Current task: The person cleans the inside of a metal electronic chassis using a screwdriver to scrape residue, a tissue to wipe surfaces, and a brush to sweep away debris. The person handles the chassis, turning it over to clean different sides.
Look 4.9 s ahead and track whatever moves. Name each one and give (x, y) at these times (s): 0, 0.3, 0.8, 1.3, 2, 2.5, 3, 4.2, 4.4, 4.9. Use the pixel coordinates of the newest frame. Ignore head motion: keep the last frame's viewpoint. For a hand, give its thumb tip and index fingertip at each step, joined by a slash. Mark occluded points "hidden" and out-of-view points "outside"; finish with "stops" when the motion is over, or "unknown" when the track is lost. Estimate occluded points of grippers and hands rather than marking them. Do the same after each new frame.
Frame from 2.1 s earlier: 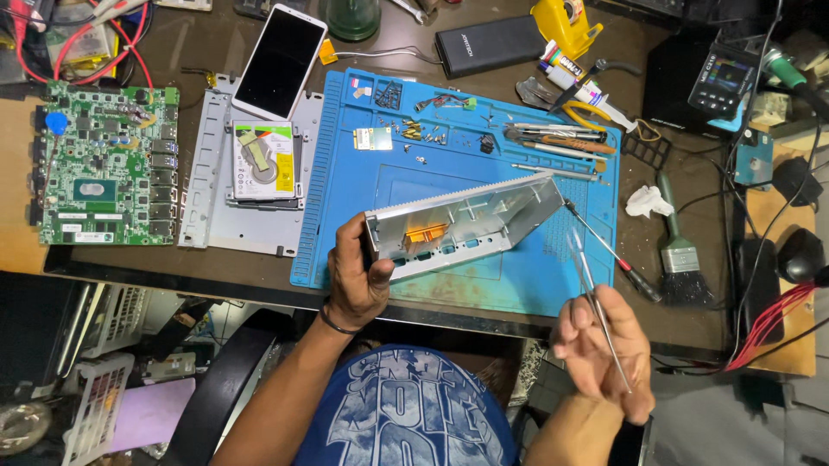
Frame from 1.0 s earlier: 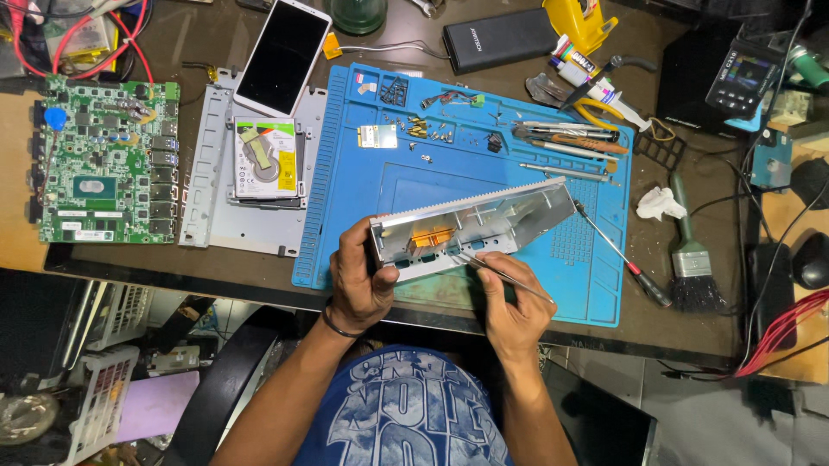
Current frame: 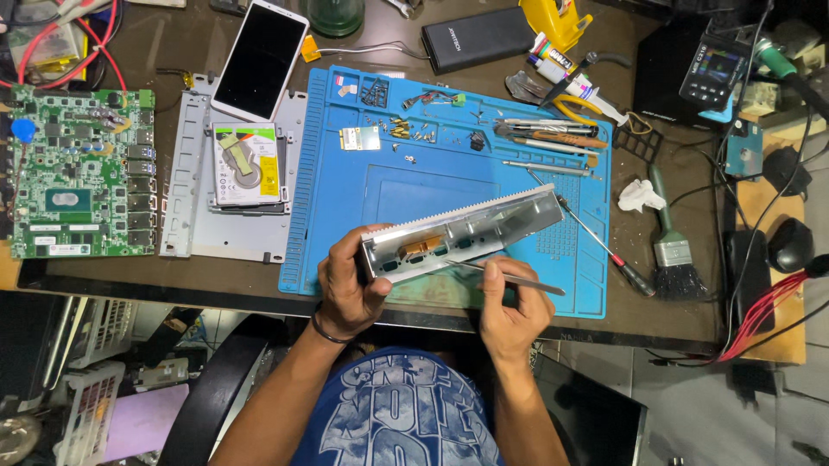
silver metal chassis with copper heatsink: (461, 234) (459, 231) (456, 226) (457, 229) (459, 228) (444, 219) (439, 218) (433, 213) stops
long metal tweezers: (509, 276) (505, 273) (469, 286) (487, 281) (457, 295) (437, 292) (476, 294) (559, 261) stops
left hand: (391, 297)/(375, 238) (386, 291)/(370, 236) (378, 283)/(366, 231) (383, 288)/(368, 234) (381, 287)/(366, 232) (369, 266)/(357, 217) (355, 256)/(360, 214) (354, 248)/(351, 210) (352, 249)/(350, 211) (359, 252)/(354, 212)
right hand: (490, 270)/(489, 274) (492, 266)/(490, 264) (447, 282)/(447, 277) (472, 278)/(471, 276) (432, 292)/(433, 288) (410, 292)/(412, 284) (455, 290)/(450, 289) (595, 251)/(607, 236) (594, 250)/(597, 242) (599, 249)/(599, 242)

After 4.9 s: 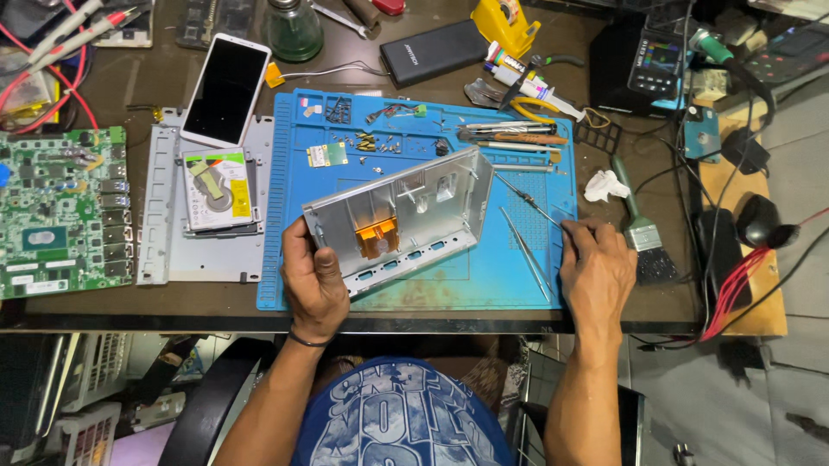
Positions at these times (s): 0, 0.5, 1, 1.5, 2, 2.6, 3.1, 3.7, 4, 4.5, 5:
silver metal chassis with copper heatsink: (398, 221) (405, 231) (414, 234) (414, 233) (381, 224) (311, 249) (414, 198) (451, 282) (437, 313) (425, 250) (422, 250)
long metal tweezers: (526, 254) (526, 254) (526, 254) (526, 254) (522, 242) (572, 192) (572, 211) stops
left hand: (325, 263)/(322, 227) (338, 284)/(322, 238) (346, 301)/(328, 253) (346, 299)/(329, 250) (292, 262)/(298, 229) (183, 297)/(225, 268) (316, 277)/(302, 258) (271, 294)/(346, 229) (381, 309)/(367, 262) (357, 252)/(346, 240) (359, 255)/(345, 238)
right hand: (568, 241)/(567, 234) (605, 230)/(610, 222) (430, 267)/(436, 258) (416, 263)/(421, 266) (523, 253)/(538, 247) (587, 224)/(595, 223) (491, 310)/(462, 240) (529, 286)/(510, 247) (486, 264)/(465, 252) (536, 206)/(488, 184) (533, 209)/(482, 173)

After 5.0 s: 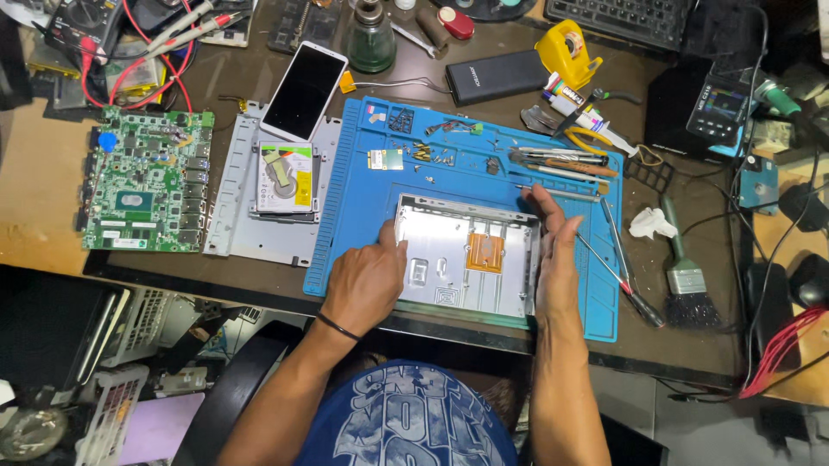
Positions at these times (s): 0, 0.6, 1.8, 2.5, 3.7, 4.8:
silver metal chassis with copper heatsink: (466, 258) (466, 256) (489, 233) (455, 177) (451, 264) (481, 249)
left hand: (405, 254)/(392, 237) (413, 235)/(396, 230) (424, 227)/(409, 207) (350, 160)/(367, 184) (377, 234)/(381, 264) (435, 236)/(421, 244)
right hand: (583, 231)/(533, 192) (531, 258)/(529, 263) (559, 262)/(569, 246) (582, 208)/(573, 177) (552, 283)/(528, 266) (577, 413)/(537, 367)

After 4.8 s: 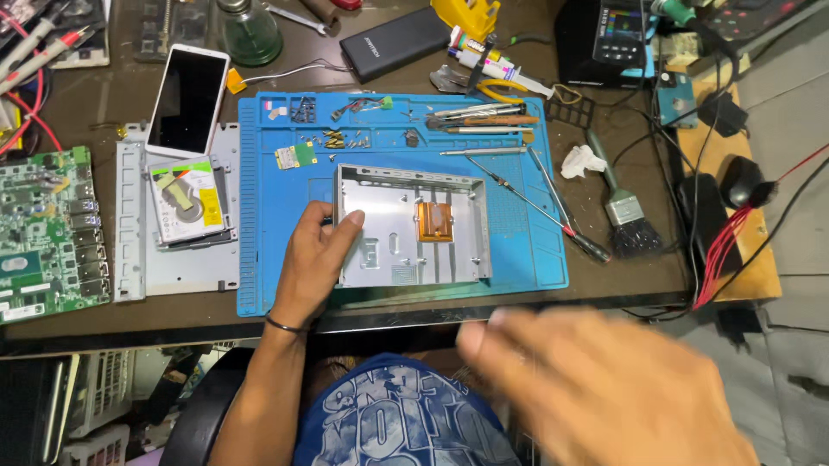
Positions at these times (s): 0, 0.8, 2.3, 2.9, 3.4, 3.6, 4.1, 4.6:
silver metal chassis with copper heatsink: (412, 227) (215, 198) (78, 246) (72, 259) (16, 272) (38, 268) (42, 263) (48, 272)
green-handled paintbrush: (619, 198) (700, 211) (466, 217) (496, 238) (438, 206) (428, 180) (403, 173) (431, 156)
left hand: (360, 224)/(351, 236) (107, 264)/(125, 248) outside outside (57, 400)/outside outside outside (81, 391)/outside
right hand: (516, 374)/(467, 338) (688, 235)/(698, 221) (449, 227)/(459, 208) (467, 247)/(482, 230) (422, 216)/(426, 194) (427, 198)/(418, 172) (393, 192)/(382, 173) (416, 174)/(406, 153)

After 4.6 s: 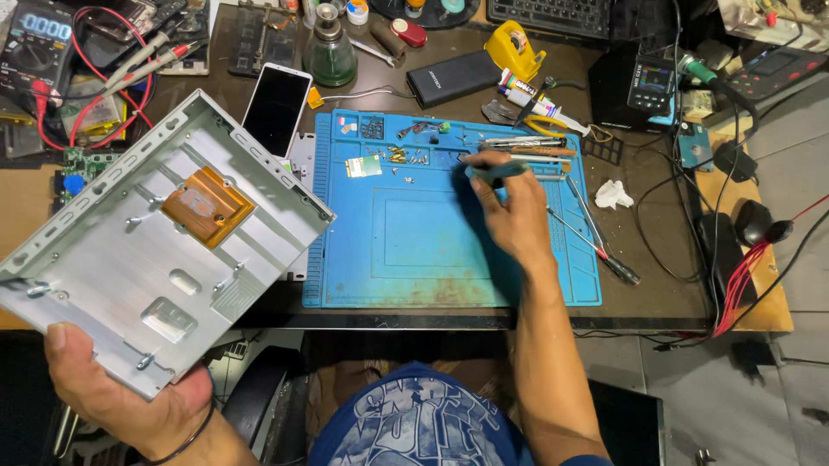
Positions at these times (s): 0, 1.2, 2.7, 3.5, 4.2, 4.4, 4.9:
silver metal chassis with copper heatsink: (172, 242) (133, 257) (223, 253) (205, 249) (164, 263) (170, 264) (103, 272)
green-handled paintbrush: (490, 175) (396, 196) (369, 222) (383, 208) (335, 234) (322, 253) (336, 240)
left hand: (181, 354)/(73, 351) (26, 370)/(31, 313) (120, 333)/(118, 294) (81, 315)/(102, 304) (31, 352)/(60, 347) (32, 358)/(66, 339) outside
right hand: (476, 189)/(469, 169) (405, 213)/(400, 192) (389, 228)/(395, 218) (454, 190)/(443, 186) (369, 221)/(365, 220) (353, 258)/(364, 265) (359, 220)/(350, 212)

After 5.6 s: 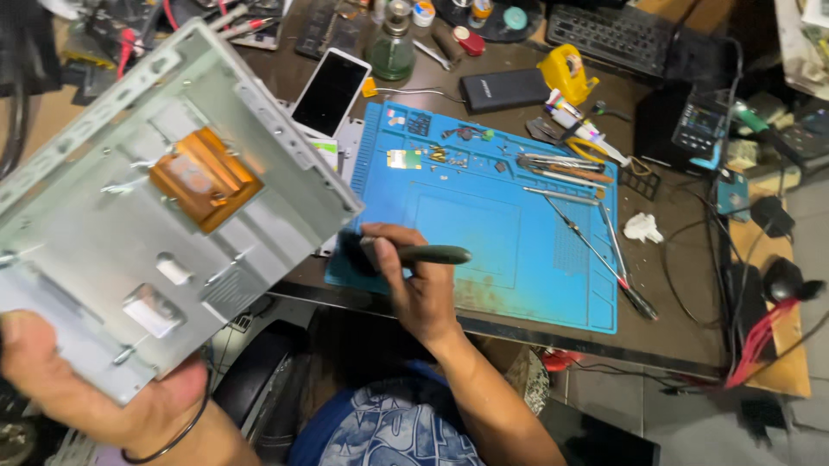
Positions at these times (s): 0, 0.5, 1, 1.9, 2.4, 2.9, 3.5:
silver metal chassis with copper heatsink: (162, 214) (295, 221) (425, 244) (453, 250) (460, 253) stops
green-handled paintbrush: (402, 254) (656, 299) (770, 301) (694, 228) (686, 247) stops
left hand: (107, 350)/(20, 333) (223, 253)/(216, 217) (377, 234)/(376, 235) (414, 234)/(389, 254) (411, 238)/(390, 257) (121, 179)/(125, 187) (76, 169)/(80, 169)
right hand: (382, 253)/(371, 240) (601, 312)/(591, 298) (683, 299)/(661, 306) (660, 242)/(679, 249) (649, 258)/(658, 248) (583, 326)/(592, 324) (583, 320)/(585, 317)

